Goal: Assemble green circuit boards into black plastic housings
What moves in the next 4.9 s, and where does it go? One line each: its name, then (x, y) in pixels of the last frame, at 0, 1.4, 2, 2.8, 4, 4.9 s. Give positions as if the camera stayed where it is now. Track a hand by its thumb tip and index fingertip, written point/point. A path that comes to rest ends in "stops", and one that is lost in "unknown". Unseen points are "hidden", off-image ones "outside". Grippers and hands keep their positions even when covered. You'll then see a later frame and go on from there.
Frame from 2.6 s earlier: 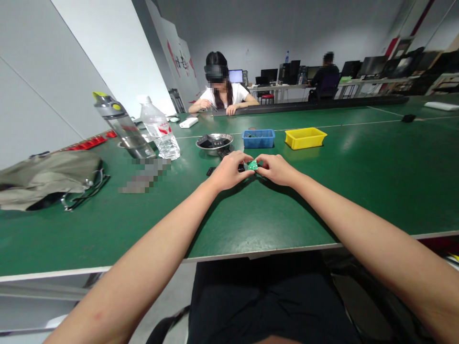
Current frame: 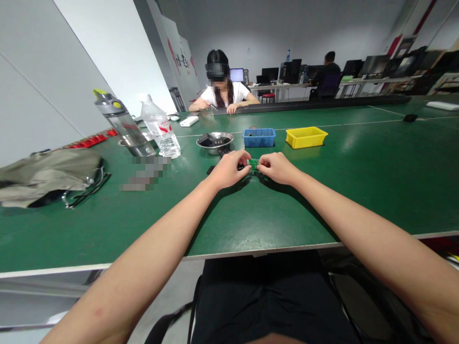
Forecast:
small green circuit board: (253, 163) (250, 164) (251, 164) (253, 165) (253, 163) (269, 159)
left hand: (249, 167)/(250, 163) (248, 168)/(247, 166) (247, 169)/(247, 166) (250, 166)/(249, 165) (252, 169)/(251, 162) (253, 176)/(256, 165)
right hand: (257, 167)/(261, 173) (250, 168)/(250, 162) (251, 173)/(252, 165) (255, 171)/(251, 162) (255, 170)/(252, 162) (269, 163)/(270, 159)

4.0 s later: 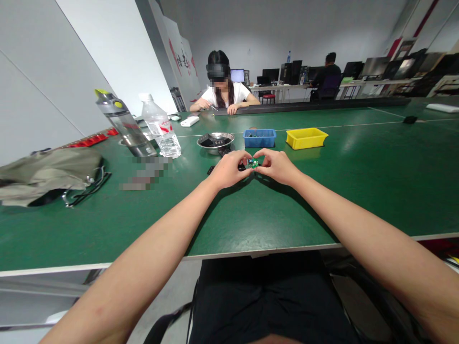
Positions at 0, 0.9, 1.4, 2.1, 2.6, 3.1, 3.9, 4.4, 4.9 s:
small green circuit board: (253, 163) (269, 160) (267, 163) (268, 164) hidden hidden hidden hidden hidden
left hand: (252, 169)/(251, 163) (253, 176)/(256, 166) (248, 172)/(251, 171) (250, 168)/(250, 170) (252, 165)/(251, 166) (254, 171)/(252, 169) (242, 172)/(247, 163) (243, 172)/(248, 161) (247, 170)/(248, 158)
right hand: (255, 170)/(253, 162) (270, 163)/(270, 160) (268, 167)/(266, 164) (273, 159)/(267, 157) (256, 164)/(254, 158) (259, 168)/(253, 159) (263, 165)/(255, 158) (261, 167)/(254, 159) (260, 165)/(258, 165)

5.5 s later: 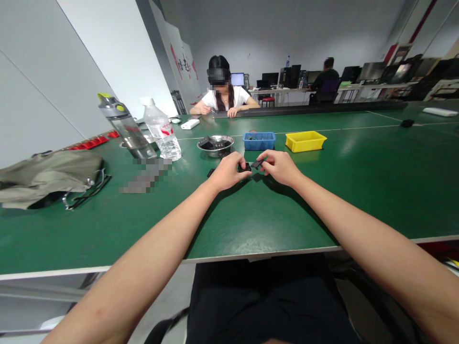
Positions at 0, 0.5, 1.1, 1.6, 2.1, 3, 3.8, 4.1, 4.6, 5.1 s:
small green circuit board: hidden hidden hidden hidden hidden (266, 167) (268, 165) (263, 157) (255, 161) (254, 162)
black plastic housing: (257, 164) (257, 168) (253, 164) (253, 169) (254, 172) stops
left hand: (250, 173)/(243, 170) (246, 174)/(241, 173) (256, 173)/(253, 162) (250, 177)/(253, 169) (252, 176)/(256, 169) (252, 174)/(253, 175) (252, 171)/(253, 168) (252, 171)/(253, 161) (255, 170)/(253, 160) (253, 169)/(252, 164)
right hand: (263, 164)/(256, 164) (260, 168)/(257, 166) (255, 167)/(255, 158) (256, 175)/(250, 167) (258, 173)/(252, 172) (267, 162)/(262, 164) (265, 172)/(262, 166) (261, 165)/(258, 154) (255, 170)/(253, 156) (254, 170)/(252, 158)

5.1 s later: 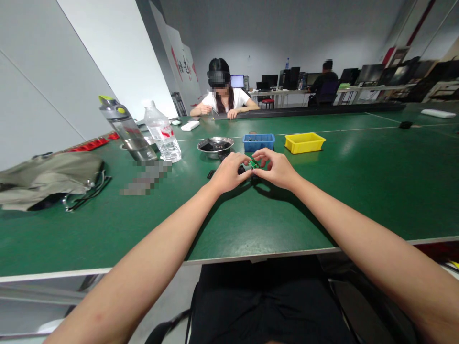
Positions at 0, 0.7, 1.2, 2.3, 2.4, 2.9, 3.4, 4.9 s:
right hand: (253, 172)/(252, 160) (256, 162)/(252, 164) (257, 161)/(251, 162) (255, 161)/(252, 162) (255, 160)/(252, 161) (251, 160)/(253, 163) (248, 166)/(255, 166) (253, 163)/(263, 163)

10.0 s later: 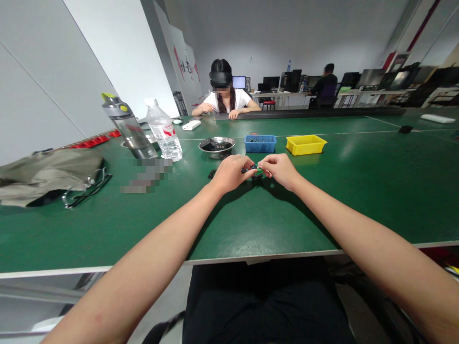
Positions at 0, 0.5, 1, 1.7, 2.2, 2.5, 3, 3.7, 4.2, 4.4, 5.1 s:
small green circuit board: (258, 169) (258, 170) (260, 169) (260, 171) (261, 174) (260, 173) (279, 166) (277, 171) (275, 173) stops
left hand: (255, 171)/(251, 169) (255, 172)/(252, 170) (257, 171)/(257, 170) (255, 173)/(260, 175) (254, 176)/(256, 180) (254, 176)/(257, 178) (225, 156)/(226, 153) (230, 174)/(229, 168) (236, 173)/(235, 167) (239, 178)/(239, 170) (241, 178)/(240, 167)
right hand: (257, 164)/(261, 171) (258, 165)/(261, 170) (260, 165)/(263, 170) (261, 167)/(263, 172) (261, 169)/(263, 174) (261, 169)/(263, 173) (274, 157)/(276, 158) (274, 164)/(276, 161) unknown

